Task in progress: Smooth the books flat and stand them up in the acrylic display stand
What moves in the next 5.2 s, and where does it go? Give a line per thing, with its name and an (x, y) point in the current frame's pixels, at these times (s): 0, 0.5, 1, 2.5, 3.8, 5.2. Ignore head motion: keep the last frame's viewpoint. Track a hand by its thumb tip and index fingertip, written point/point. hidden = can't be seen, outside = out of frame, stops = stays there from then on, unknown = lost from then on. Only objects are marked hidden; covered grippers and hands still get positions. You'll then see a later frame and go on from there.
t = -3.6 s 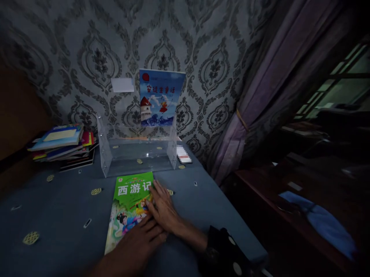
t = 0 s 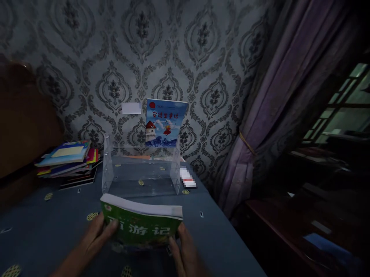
green illustrated book titled 西游记: (140, 233) (143, 226) (155, 177) (163, 140) (164, 141) (166, 140)
right hand: (168, 240)/(168, 213) (170, 228)/(170, 204) (178, 176)/(174, 161) (179, 138)/(177, 135) (179, 137)/(175, 138) (178, 168)/(176, 165)

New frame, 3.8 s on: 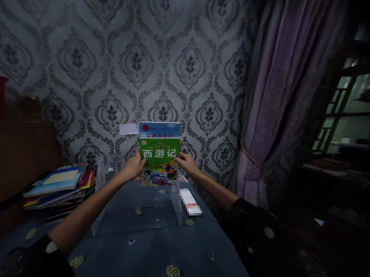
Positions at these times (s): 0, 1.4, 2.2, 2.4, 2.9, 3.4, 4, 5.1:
thin blue book with a cream text panel: (58, 178) (58, 177) (48, 185) (36, 209) outside outside stops
left hand: (144, 159)/(142, 154) (68, 187)/(63, 176) (43, 200)/(51, 195) (23, 237)/(38, 226) outside outside (113, 267)/(115, 252) (118, 257)/(122, 245)
right hand: (174, 158)/(171, 159) (175, 194)/(174, 190) (162, 251)/(162, 249) (162, 251)/(160, 252) (162, 256)/(157, 255) (156, 271)/(150, 257) (153, 266)/(143, 250) (147, 263)/(142, 240)

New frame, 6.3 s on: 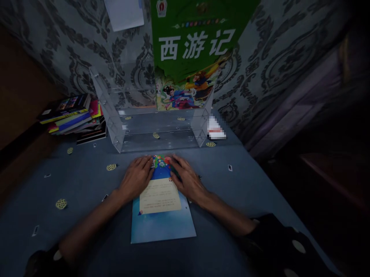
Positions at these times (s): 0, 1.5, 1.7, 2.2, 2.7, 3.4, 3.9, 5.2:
thin blue book with a cream text panel: (160, 194) (160, 194) (160, 194) (160, 195) (164, 205) (159, 194) stops
left hand: (153, 168)/(154, 160) (167, 166)/(171, 158) (168, 166)/(174, 157) (170, 164)/(174, 156) (162, 169)/(166, 163) (163, 172)/(164, 162) (168, 178)/(171, 168) (185, 196)/(190, 186)
right hand: (172, 172)/(166, 158) (171, 171)/(168, 160) (172, 171)/(168, 160) (174, 171)/(170, 159) (174, 174)/(171, 174) (182, 185)/(172, 177) (183, 187)/(174, 179) (196, 198)/(187, 191)

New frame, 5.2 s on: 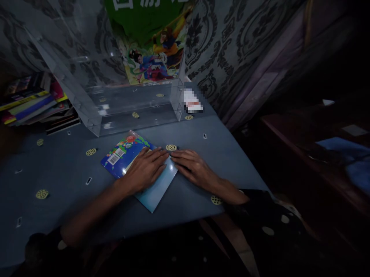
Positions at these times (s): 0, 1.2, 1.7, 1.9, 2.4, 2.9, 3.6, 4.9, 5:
thin blue book with a cream text panel: (139, 165) (139, 165) (139, 165) (139, 165) (139, 165) (139, 169) (144, 164) (147, 175) (147, 174)
left hand: (165, 164)/(170, 156) (177, 177)/(183, 164) (173, 196)/(178, 178) (165, 208)/(173, 189) (147, 224)/(161, 209) (123, 178)/(128, 163) (132, 197)/(134, 196) (107, 215)/(117, 205) (108, 215)/(117, 205)
right hand: (174, 164)/(166, 160) (185, 163)/(180, 163) (180, 171)/(173, 167) (180, 172)/(172, 170) (172, 176)/(164, 169) (146, 212)/(141, 192) (185, 165)/(168, 160) (124, 188)/(117, 176) (128, 174)/(122, 163)

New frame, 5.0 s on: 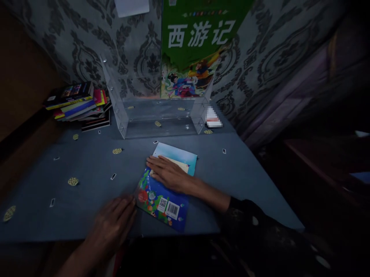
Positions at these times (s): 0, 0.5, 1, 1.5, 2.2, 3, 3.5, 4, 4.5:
left hand: (132, 209)/(140, 203) (149, 184)/(152, 176) (156, 157)/(156, 146) (169, 156)/(171, 147) (186, 157)/(193, 149) (183, 199)/(194, 192) (177, 230)/(194, 223) (168, 239)/(176, 219) (148, 230)/(156, 213)
right hand: (150, 176)/(144, 164) (184, 167)/(182, 155) (184, 165)/(179, 156) (184, 164)/(179, 158) (192, 157)/(186, 156) (185, 159)/(181, 153) (184, 161)/(180, 154) (169, 197)/(160, 191) (170, 235)/(154, 218)

